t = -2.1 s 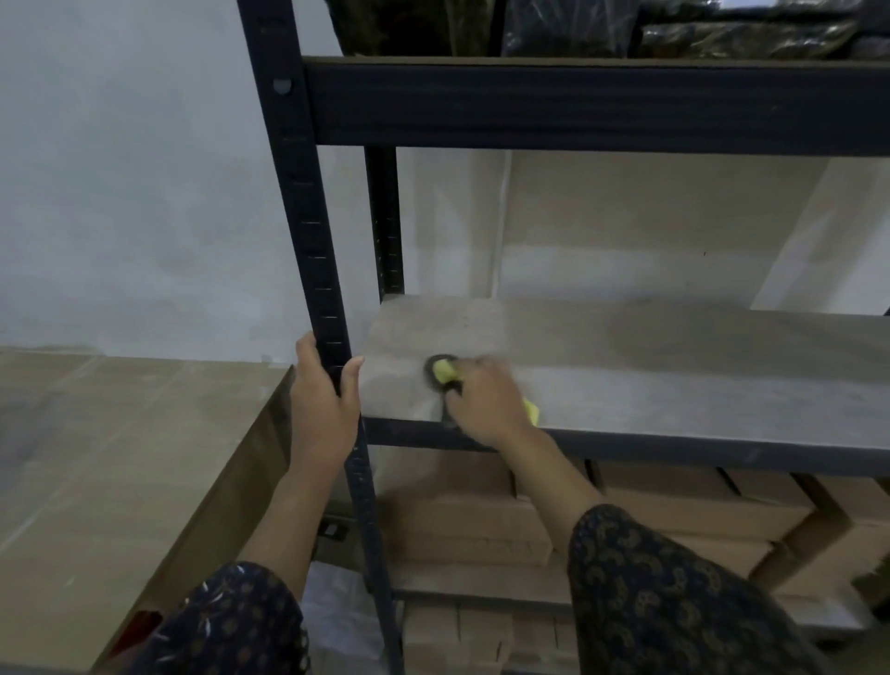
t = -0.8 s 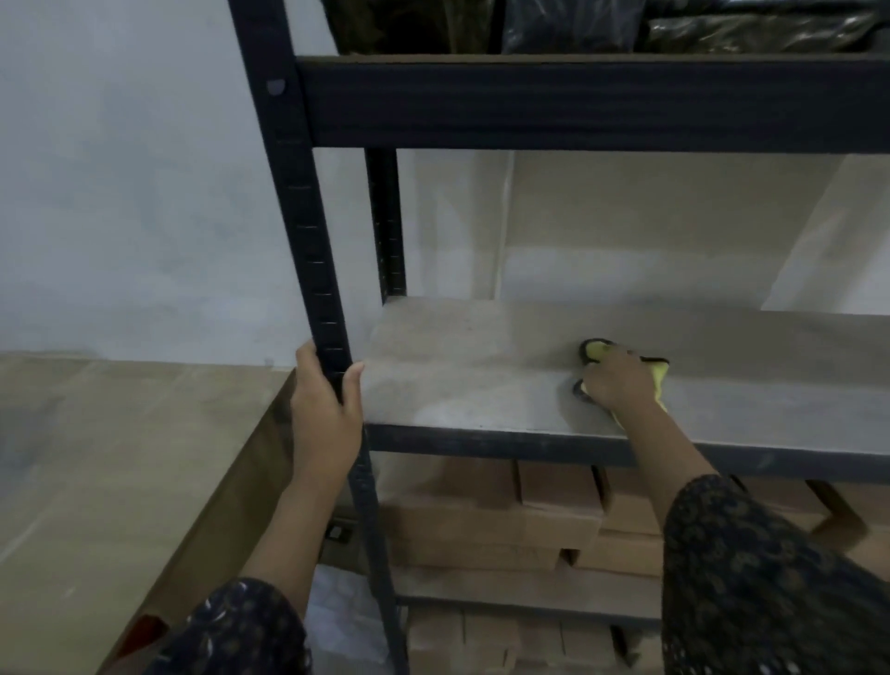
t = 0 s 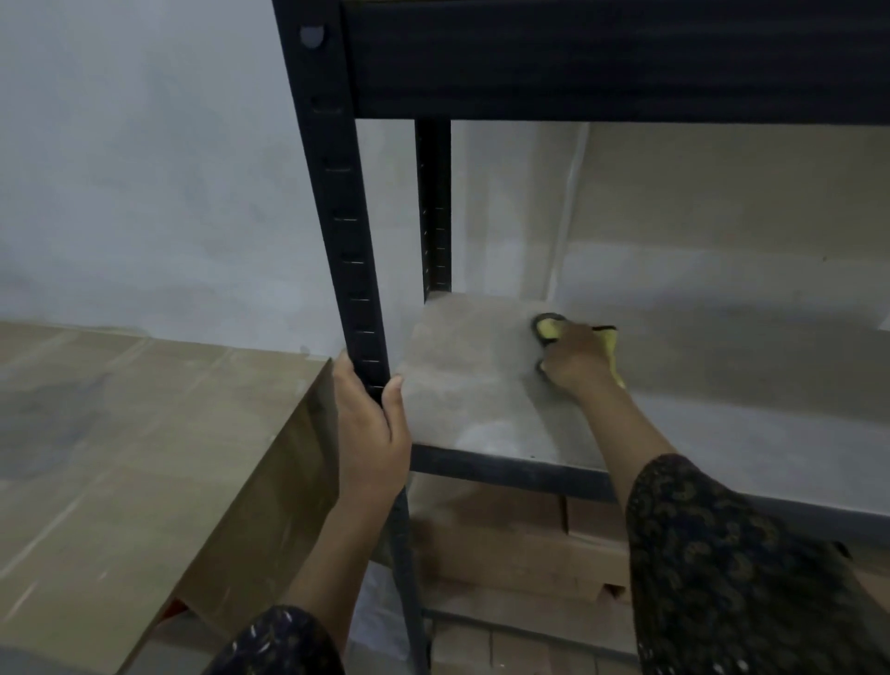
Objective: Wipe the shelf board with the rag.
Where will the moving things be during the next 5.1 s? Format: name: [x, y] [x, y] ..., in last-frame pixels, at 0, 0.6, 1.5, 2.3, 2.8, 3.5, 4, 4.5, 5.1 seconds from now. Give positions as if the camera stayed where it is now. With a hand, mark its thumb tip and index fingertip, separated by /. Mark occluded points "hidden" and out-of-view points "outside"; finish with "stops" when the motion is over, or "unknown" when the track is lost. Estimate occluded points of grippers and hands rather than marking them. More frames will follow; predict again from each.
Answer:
yellow and gray rag: [578, 347] [572, 324] [470, 315] [519, 426] [461, 445] [484, 468] [733, 449] [542, 448] [475, 416]
left hand: [398, 373]/[366, 345] [395, 364]/[357, 346] [392, 364]/[357, 346] [394, 369]/[357, 350] [398, 379]/[369, 352] [396, 378]/[368, 355] [396, 376]/[372, 357] stops
right hand: [552, 357]/[558, 342] [550, 323]/[560, 310] [456, 313]/[446, 303] [520, 397]/[483, 402] [491, 435]/[447, 430] [517, 468]/[471, 457] [679, 436]/[693, 420] [568, 449]/[533, 411] [465, 417]/[445, 386]

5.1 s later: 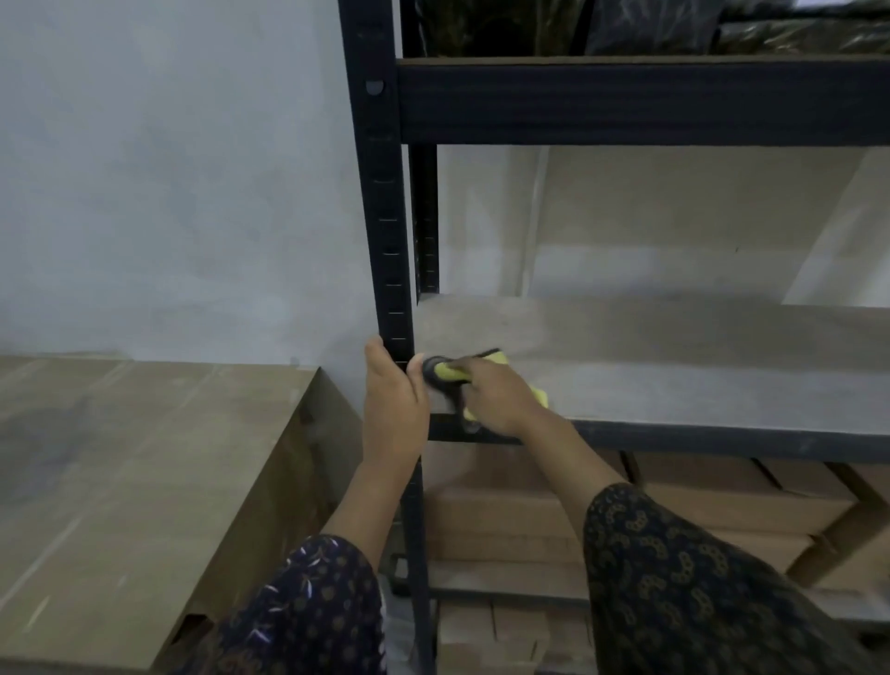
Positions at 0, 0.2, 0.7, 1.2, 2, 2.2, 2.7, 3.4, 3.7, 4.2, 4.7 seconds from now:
yellow and gray rag: [478, 385] [471, 417] [744, 392] [623, 359] [624, 318] [583, 310] [560, 374] [539, 403] [603, 381] [488, 353] [529, 364]
left hand: [418, 351]/[396, 339] [418, 351]/[396, 338] [541, 381]/[523, 359] [540, 377]/[500, 350] [518, 365]/[481, 349] [518, 365]/[482, 350] [511, 364]/[480, 361] [422, 384]/[389, 367] [419, 381]/[396, 373] [413, 381]/[391, 369] [419, 382]/[401, 370]
right hand: [471, 386]/[450, 364] [468, 404]/[447, 399] [711, 372]/[735, 372] [593, 367]/[589, 353] [600, 317]/[605, 306] [566, 304]/[556, 294] [558, 367]/[534, 360] [525, 408]/[499, 390] [597, 370]/[590, 361] [476, 347]/[467, 344] [534, 333]/[512, 326]

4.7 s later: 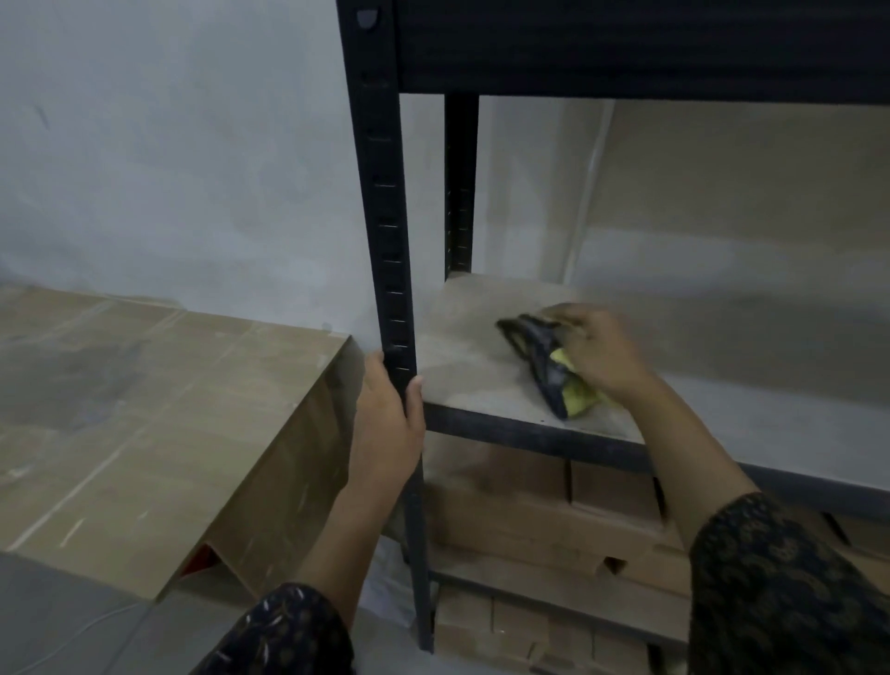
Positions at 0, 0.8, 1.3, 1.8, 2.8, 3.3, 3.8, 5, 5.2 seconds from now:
yellow and gray rag: [551, 365] [456, 328] [528, 411] [565, 402] [550, 375] [587, 413] [621, 418] outside outside
left hand: [420, 372]/[403, 356] [421, 374]/[381, 347] [412, 373]/[371, 338] [478, 430]/[459, 382] [419, 457]/[392, 397] [423, 464]/[402, 399] [539, 450]/[519, 392] [830, 401]/[785, 365] [778, 386]/[756, 355]
right hand: [560, 330]/[537, 319] [439, 328]/[420, 321] [521, 378]/[497, 370] [576, 420]/[551, 402] [521, 379]/[510, 359] [578, 452]/[546, 449] [600, 447]/[578, 409] outside [867, 437]/[832, 391]

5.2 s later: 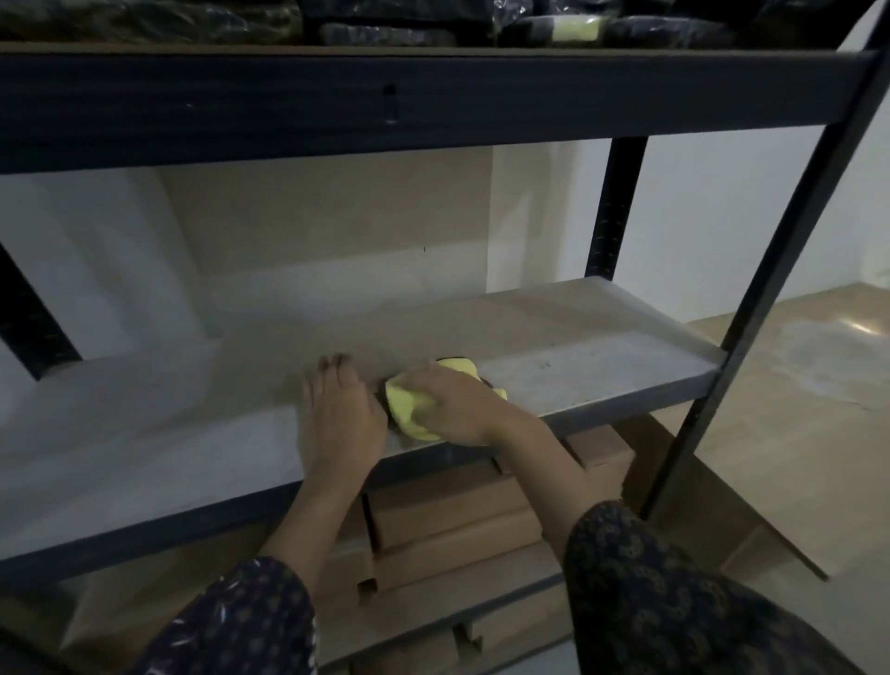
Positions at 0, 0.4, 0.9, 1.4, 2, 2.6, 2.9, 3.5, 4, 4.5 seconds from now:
yellow and gray rag: [435, 397] [495, 350] [412, 345] [554, 323] [521, 326] [622, 297] [680, 327] [685, 362] [611, 382] [545, 426]
left hand: [356, 388]/[343, 364] [361, 392]/[344, 384] [371, 388]/[352, 374] [368, 391]/[344, 375] [519, 350]/[503, 332] [514, 355]/[496, 336] [514, 356]/[498, 352] [513, 376]/[504, 380] [461, 401]/[453, 399] [432, 424]/[425, 410]
right hand: [414, 407]/[397, 376] [478, 360]/[480, 354] [391, 362]/[379, 344] [532, 335]/[532, 324] [515, 344]/[501, 334] [605, 305]/[604, 299] [661, 333]/[658, 324] [682, 357]/[662, 349] [620, 371]/[592, 355] [534, 429]/[509, 420]

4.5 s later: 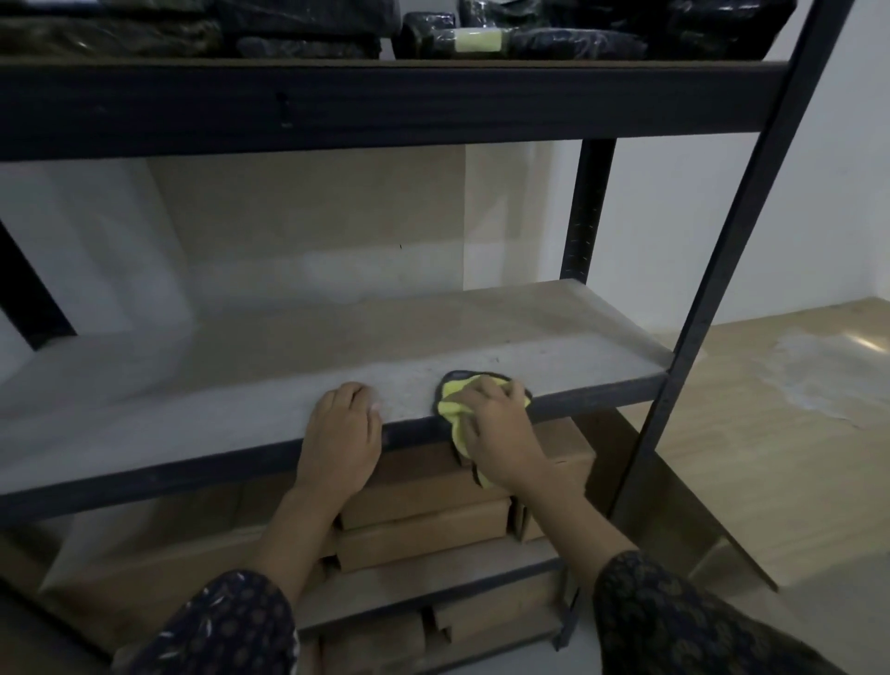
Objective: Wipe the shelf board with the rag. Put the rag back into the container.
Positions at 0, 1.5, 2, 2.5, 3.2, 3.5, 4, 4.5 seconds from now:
yellow and gray rag: [474, 413] [615, 482] [745, 492] [755, 528] [832, 439] [829, 401] [803, 342] [742, 324]
left hand: [370, 406]/[370, 394] [593, 434]/[584, 430] [717, 423]/[708, 428] [730, 385]/[731, 406] [814, 376]/[806, 374] [813, 336]/[795, 349] [798, 318]/[780, 326] [725, 320]/[709, 315]
right hand: [461, 415]/[444, 407] [642, 444]/[626, 436] [772, 435]/[769, 432] [811, 456]/[817, 393] outside/[868, 405] [880, 355]/[866, 368] [796, 305]/[794, 295] [748, 317]/[736, 321]

